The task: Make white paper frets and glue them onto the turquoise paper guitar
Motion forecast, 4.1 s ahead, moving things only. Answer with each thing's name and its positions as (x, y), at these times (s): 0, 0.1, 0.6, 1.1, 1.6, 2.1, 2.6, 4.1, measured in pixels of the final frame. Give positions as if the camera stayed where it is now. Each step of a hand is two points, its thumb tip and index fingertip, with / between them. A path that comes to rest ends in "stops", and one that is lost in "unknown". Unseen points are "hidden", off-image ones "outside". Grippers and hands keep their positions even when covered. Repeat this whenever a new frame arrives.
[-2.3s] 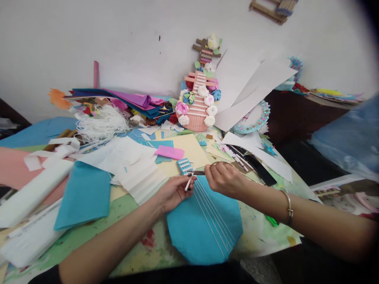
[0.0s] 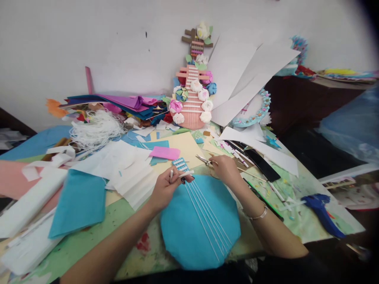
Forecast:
longer white paper fret: (172, 175) (172, 175) (179, 174) (185, 173) (192, 182) (188, 184) (188, 185) (191, 185)
shorter white paper fret: (186, 174) (186, 173) (191, 181) (190, 182) (194, 179) (192, 181) stops
left hand: (182, 178)/(168, 184) (182, 178)/(168, 184) (178, 178)/(178, 182) (178, 177)/(183, 177) (185, 185)/(188, 185) (179, 187)/(185, 183) (176, 191)/(178, 187) (175, 179)/(176, 181)
right hand: (208, 164)/(203, 163) (200, 168)/(195, 163) (195, 179)/(193, 180) (196, 181)/(192, 181) (198, 183)/(194, 179) (195, 184)/(192, 186) (200, 179)/(193, 180) (201, 185)/(197, 184)

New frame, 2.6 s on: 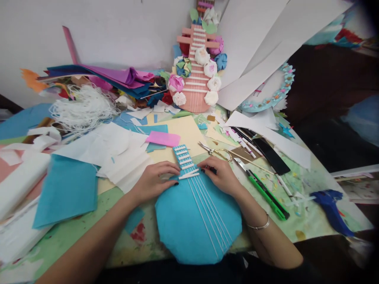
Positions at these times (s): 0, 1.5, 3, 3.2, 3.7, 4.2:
turquoise paper guitar: (198, 211) (198, 211) (198, 211) (198, 211) (213, 173) (221, 173)
longer white paper fret: (189, 176) (193, 178) (195, 181) stops
left hand: (174, 182)/(177, 178) (174, 171)/(175, 173) (169, 179)/(167, 182) (167, 170)/(165, 170) (151, 174)/(148, 173) (157, 183)/(153, 181)
right hand: (202, 170)/(194, 170) (205, 180)/(199, 177) (250, 224)/(251, 242) (229, 235)/(226, 223) (240, 165)/(233, 155) (244, 153)/(238, 147)

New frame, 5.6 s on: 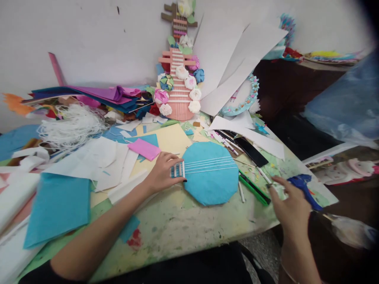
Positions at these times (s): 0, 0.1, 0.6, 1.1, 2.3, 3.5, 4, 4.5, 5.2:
blue hot glue gun: (302, 185) (298, 182) (300, 183) hidden (213, 167) (227, 190) (226, 192) (227, 189) (226, 186)
longer white paper fret: (184, 169) (183, 167) (179, 168) (186, 174) (190, 184) (182, 178) stops
left hand: (181, 181)/(180, 163) (181, 182)/(182, 158) (175, 184)/(181, 159) (184, 180)/(187, 164) (184, 202)/(189, 173) (176, 197)/(184, 165) (176, 195)/(184, 164) (175, 198)/(183, 164) (175, 200)/(183, 165)
right hand: (268, 188)/(270, 179) (287, 184)/(298, 182) (293, 191)/(303, 194) unknown

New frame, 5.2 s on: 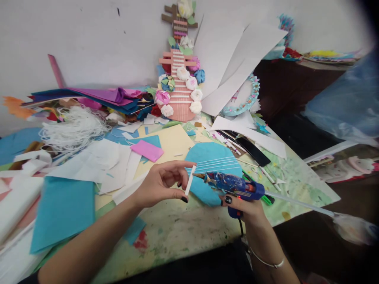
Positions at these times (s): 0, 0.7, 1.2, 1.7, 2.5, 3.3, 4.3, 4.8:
blue hot glue gun: (235, 187) (234, 191) (233, 194) (230, 196) (228, 182) (230, 183) (234, 189) (235, 192)
right hand: (220, 202)/(217, 188) (220, 209)/(217, 191) (220, 214)/(217, 190) (218, 215)/(214, 195) (218, 195)/(216, 205) (220, 197)/(217, 203) unknown

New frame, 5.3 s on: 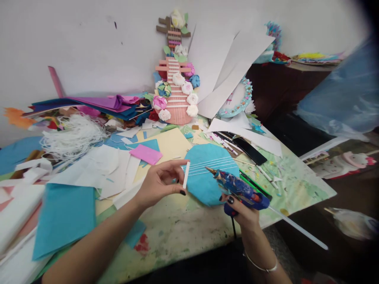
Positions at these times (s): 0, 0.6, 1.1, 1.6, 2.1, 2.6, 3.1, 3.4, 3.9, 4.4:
blue hot glue gun: (239, 190) (258, 186) stops
longer white paper fret: hidden (190, 168) (191, 167) (190, 168) (192, 170) (197, 170) (198, 171) stops
left hand: (183, 193)/(185, 165) (184, 179)/(183, 165) (183, 181)/(182, 167) (183, 182)/(182, 169) (183, 182)/(180, 176) (186, 184)/(182, 177) (179, 174)/(182, 176) (181, 173)/(182, 175) (181, 174)/(181, 176) (180, 175)/(185, 170)
right hand: (227, 200)/(227, 199) (247, 190)/(245, 191) (246, 190)/(245, 190) (246, 190)/(244, 191) (246, 191)/(244, 192) (246, 191)/(245, 193) (246, 191)/(244, 193) stops

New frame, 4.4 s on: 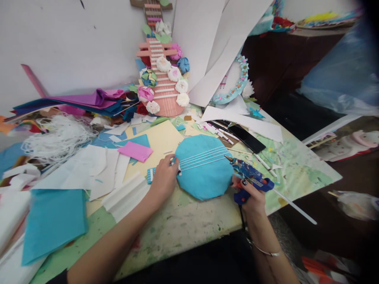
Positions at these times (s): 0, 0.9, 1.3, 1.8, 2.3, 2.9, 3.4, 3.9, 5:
turquoise paper guitar: (203, 167) (203, 167) (203, 167) (203, 167) (201, 166) (171, 127) (186, 146) (190, 160) (182, 153)
blue hot glue gun: (250, 176) (250, 176) (250, 176) (255, 176) (266, 177) (263, 173) (249, 174) hidden (179, 164)
longer white paper fret: (179, 167) (178, 165) (178, 166) (177, 168) (161, 163) stops
shorter white paper fret: (173, 167) (173, 167) (173, 167) (173, 167) (173, 167) (173, 167) (173, 167) (173, 167) (166, 172)
left hand: (170, 169)/(176, 163) (174, 171)/(178, 168) (175, 171)/(177, 167) (175, 173)/(175, 163) (170, 186)/(166, 156) (142, 159)/(134, 149) (155, 167)/(149, 156) (144, 169)/(144, 164) (161, 185)/(152, 163)
right hand: (238, 183)/(235, 186) (237, 183)/(235, 186) (237, 183)/(236, 185) (243, 183)/(243, 183) (253, 182)/(252, 181) (238, 175)/(244, 175) (237, 187)/(246, 185) unknown

